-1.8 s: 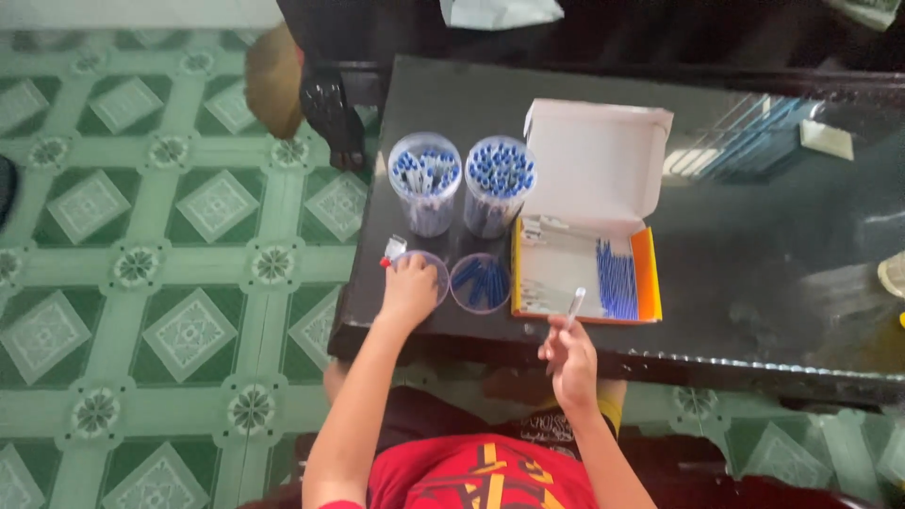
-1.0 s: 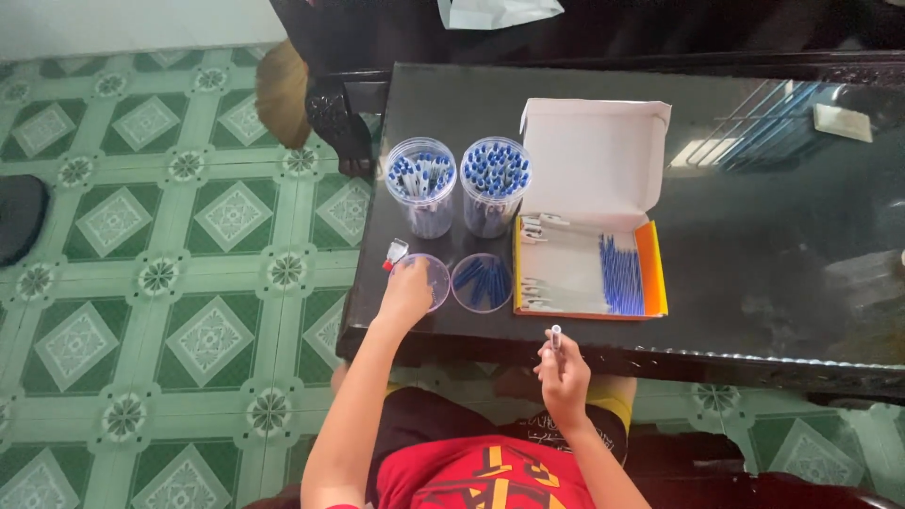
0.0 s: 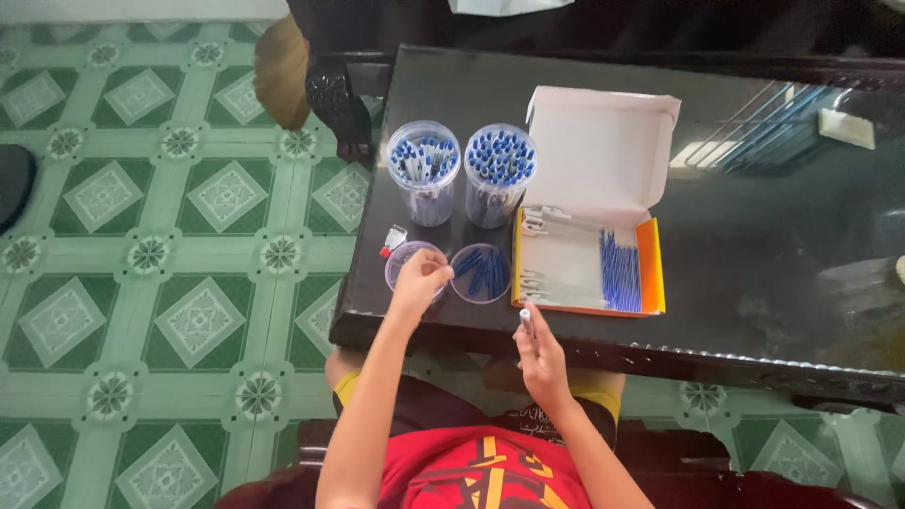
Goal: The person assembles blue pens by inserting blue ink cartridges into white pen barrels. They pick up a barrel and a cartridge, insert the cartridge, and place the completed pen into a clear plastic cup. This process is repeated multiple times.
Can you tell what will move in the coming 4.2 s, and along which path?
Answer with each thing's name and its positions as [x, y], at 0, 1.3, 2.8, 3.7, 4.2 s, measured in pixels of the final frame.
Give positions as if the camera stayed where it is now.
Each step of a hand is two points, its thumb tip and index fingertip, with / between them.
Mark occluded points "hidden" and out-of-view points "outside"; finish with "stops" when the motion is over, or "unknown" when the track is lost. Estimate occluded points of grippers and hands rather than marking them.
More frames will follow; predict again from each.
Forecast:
white and clear pen barrel: [529, 327] [505, 328] [507, 367] [504, 366] [512, 368]
blue ink cartridge: hidden hidden [573, 353] [571, 338] [570, 335]
left hand: [451, 272]/[447, 261] [500, 313]/[510, 308] [516, 343]/[519, 342] [525, 362]/[524, 361] [525, 367]/[524, 365]
right hand: [522, 334]/[527, 303] [501, 337]/[501, 315] [537, 348]/[531, 350] [550, 318]/[535, 355] [554, 316]/[541, 352]

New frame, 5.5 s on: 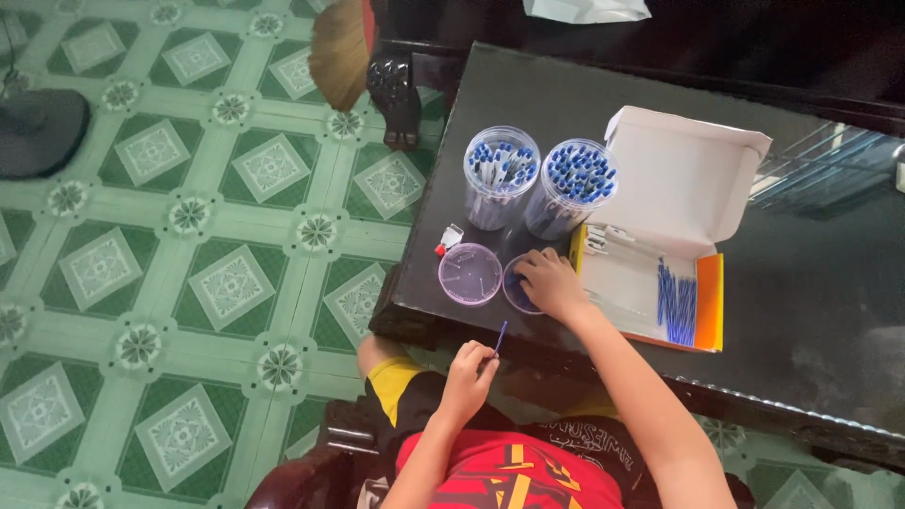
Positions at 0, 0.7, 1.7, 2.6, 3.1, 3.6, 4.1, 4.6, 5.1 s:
white and clear pen barrel: [486, 365] [509, 345] [544, 355] [532, 384] [541, 396] [535, 391] [541, 359] [574, 337] [629, 341]
blue ink cartridge: [499, 339] [533, 318] [583, 332] [573, 336] [567, 337] hidden hidden hidden hidden
blue pen plunger cap: hidden [562, 298] [630, 302] [603, 306] [589, 298] [545, 350] hidden hidden hidden
left hand: [497, 358]/[496, 358] [523, 339]/[521, 339] [558, 350]/[559, 350] [554, 357]/[551, 356] [558, 364]/[552, 364] [546, 371]/[538, 387] [548, 369]/[552, 373] [566, 350]/[557, 345] [610, 358]/[598, 350]
right hand: [522, 279]/[517, 270] [566, 302]/[558, 285] [629, 301]/[621, 298] [593, 309]/[590, 314] [574, 312]/[597, 272] [540, 334]/[541, 312] [559, 341]/[554, 335] [604, 325]/[596, 321] [669, 343]/[662, 337]

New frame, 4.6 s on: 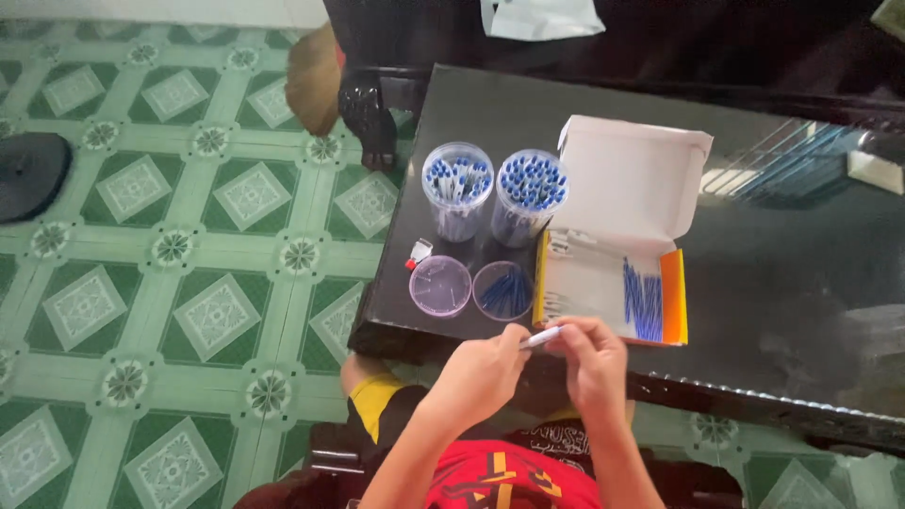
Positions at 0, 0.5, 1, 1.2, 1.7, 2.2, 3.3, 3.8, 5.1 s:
white and clear pen barrel: [534, 341] [575, 341] [573, 348] [569, 351] [584, 359] [599, 367] [617, 433] [572, 417] [594, 472]
blue pen plunger cap: hidden hidden [610, 345] [607, 348] hidden hidden [669, 435] [641, 420] [662, 469]
left hand: [526, 354]/[517, 350] [557, 358]/[546, 351] [554, 366]/[554, 355] [551, 368]/[545, 360] [541, 372]/[545, 375] [551, 380]/[552, 385] [574, 438]/[568, 446] [562, 426]/[515, 439] [540, 455]/[531, 464]
right hand: [563, 327]/[556, 324] [614, 339]/[607, 334] [612, 350]/[606, 344] [608, 354]/[604, 349] [623, 357]/[613, 369] [640, 366]/[625, 372] [670, 445]/[663, 427] [644, 431]/[632, 415] [670, 479]/[640, 454]

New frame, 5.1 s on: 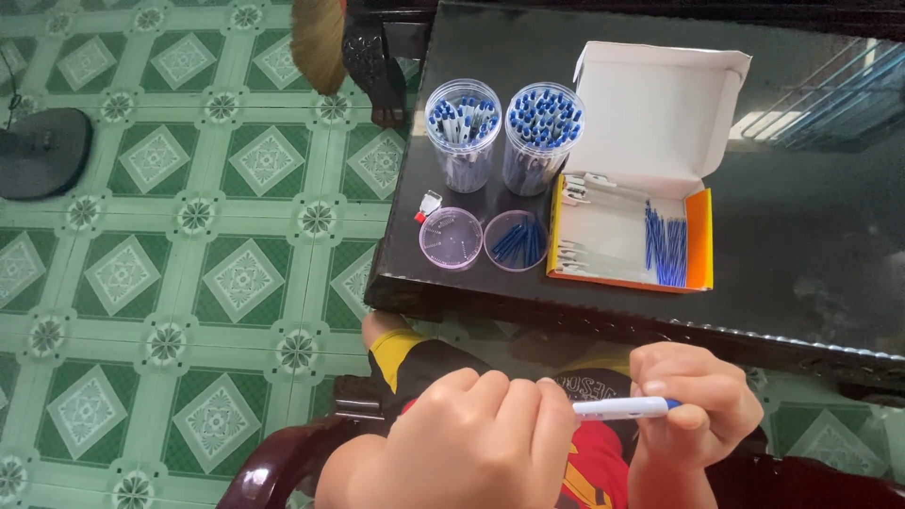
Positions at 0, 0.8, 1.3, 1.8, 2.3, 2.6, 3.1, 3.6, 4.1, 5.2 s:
white and clear pen barrel: [601, 410] [556, 310] [427, 37] [434, 115] hidden hidden hidden hidden hidden hidden
blue pen plunger cap: [674, 406] [623, 319] outside hidden hidden hidden hidden hidden hidden hidden
white and clear pen barrel: hidden hidden hidden hidden hidden hidden hidden [616, 195] [629, 235] [585, 231]
white and clear pen barrel: hidden hidden hidden hidden hidden hidden hidden [622, 195] [647, 233] [598, 231]
left hand: [542, 392]/[534, 401] [538, 316]/[508, 327] [430, 43]/[419, 11] [435, 120]/[420, 49] [458, 130]/[446, 130] [457, 165]/[454, 157] [452, 241]/[450, 243] [507, 248]/[505, 237] [463, 251]/[455, 241] [473, 237]/[470, 232]
right hand: [683, 417]/[653, 393] [681, 396]/[621, 362] [659, 356]/[643, 363] [670, 276]/[678, 273] [622, 234]/[636, 207] [602, 228]/[609, 190] [599, 228]/[604, 216] [620, 213]/[616, 215] [620, 247]/[624, 217] [578, 256]/[574, 240]

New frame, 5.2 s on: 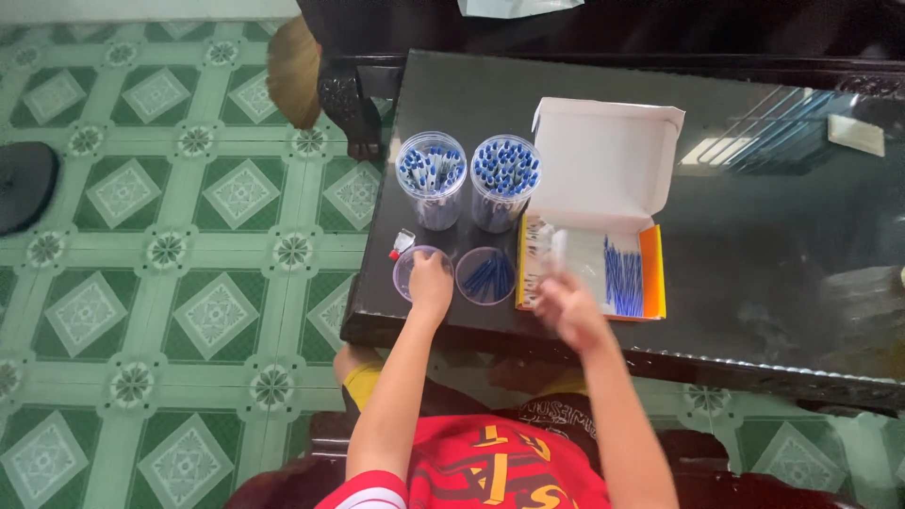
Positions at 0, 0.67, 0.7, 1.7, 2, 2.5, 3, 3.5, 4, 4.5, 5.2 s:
white and clear pen barrel: [547, 257] [564, 253] [563, 253] [563, 263] [549, 263] [564, 246] [541, 259] [485, 275] [481, 282] [495, 283] [497, 324]
white and clear pen barrel: [559, 257] [576, 256] [575, 256] [574, 268] [562, 266] [570, 243] hidden hidden hidden hidden hidden
left hand: [444, 265]/[442, 261] [442, 283]/[445, 278] [441, 284]/[444, 279] [447, 295]/[447, 292] [439, 285]/[446, 275] [434, 274]/[435, 263] [439, 260]/[436, 246] [456, 265]/[454, 250] [457, 270]/[458, 253] [496, 277]/[497, 252] [500, 304]/[503, 287]
right hand: [541, 281]/[537, 266] [567, 273]/[561, 252] [565, 273]/[560, 252] [561, 276]/[553, 255] [549, 281]/[542, 260] [567, 270]/[559, 268] [546, 279]/[542, 260] [501, 289]/[488, 271] [497, 295]/[483, 277] [496, 310]/[493, 288] [614, 275]/[623, 270]

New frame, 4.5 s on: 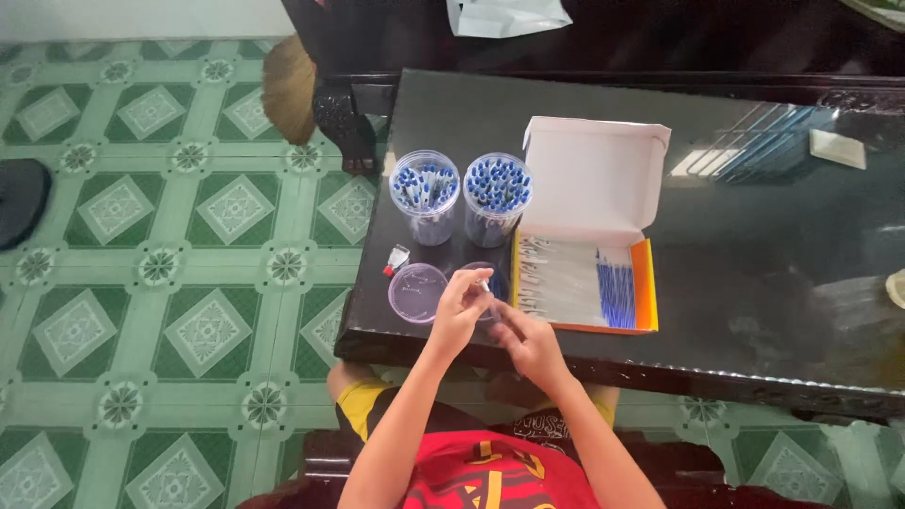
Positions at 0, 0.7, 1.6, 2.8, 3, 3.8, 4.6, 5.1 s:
white and clear pen barrel: [491, 300] [492, 341] [498, 311] [501, 319] [507, 318] [462, 308] [483, 313] [481, 322]
blue ink cartridge: hidden [602, 275] [586, 297] [559, 283] [542, 282] [474, 280] [503, 289] [510, 296]
blue pen plunger cap: hidden hidden hidden hidden hidden hidden [513, 267] [546, 276]
left hand: [492, 294]/[493, 269] [496, 320]/[498, 304] [509, 310]/[517, 297] [519, 314]/[523, 312] [524, 312]/[529, 307] [463, 298]/[473, 297] [487, 307]/[497, 306] [496, 312]/[503, 310]
right hand: [491, 327]/[488, 304] [607, 289]/[617, 285] [591, 288]/[587, 275] [562, 279]/[541, 293] [533, 289]/[518, 305] [493, 296]/[487, 275] [511, 263]/[501, 254] [542, 255]/[536, 249]

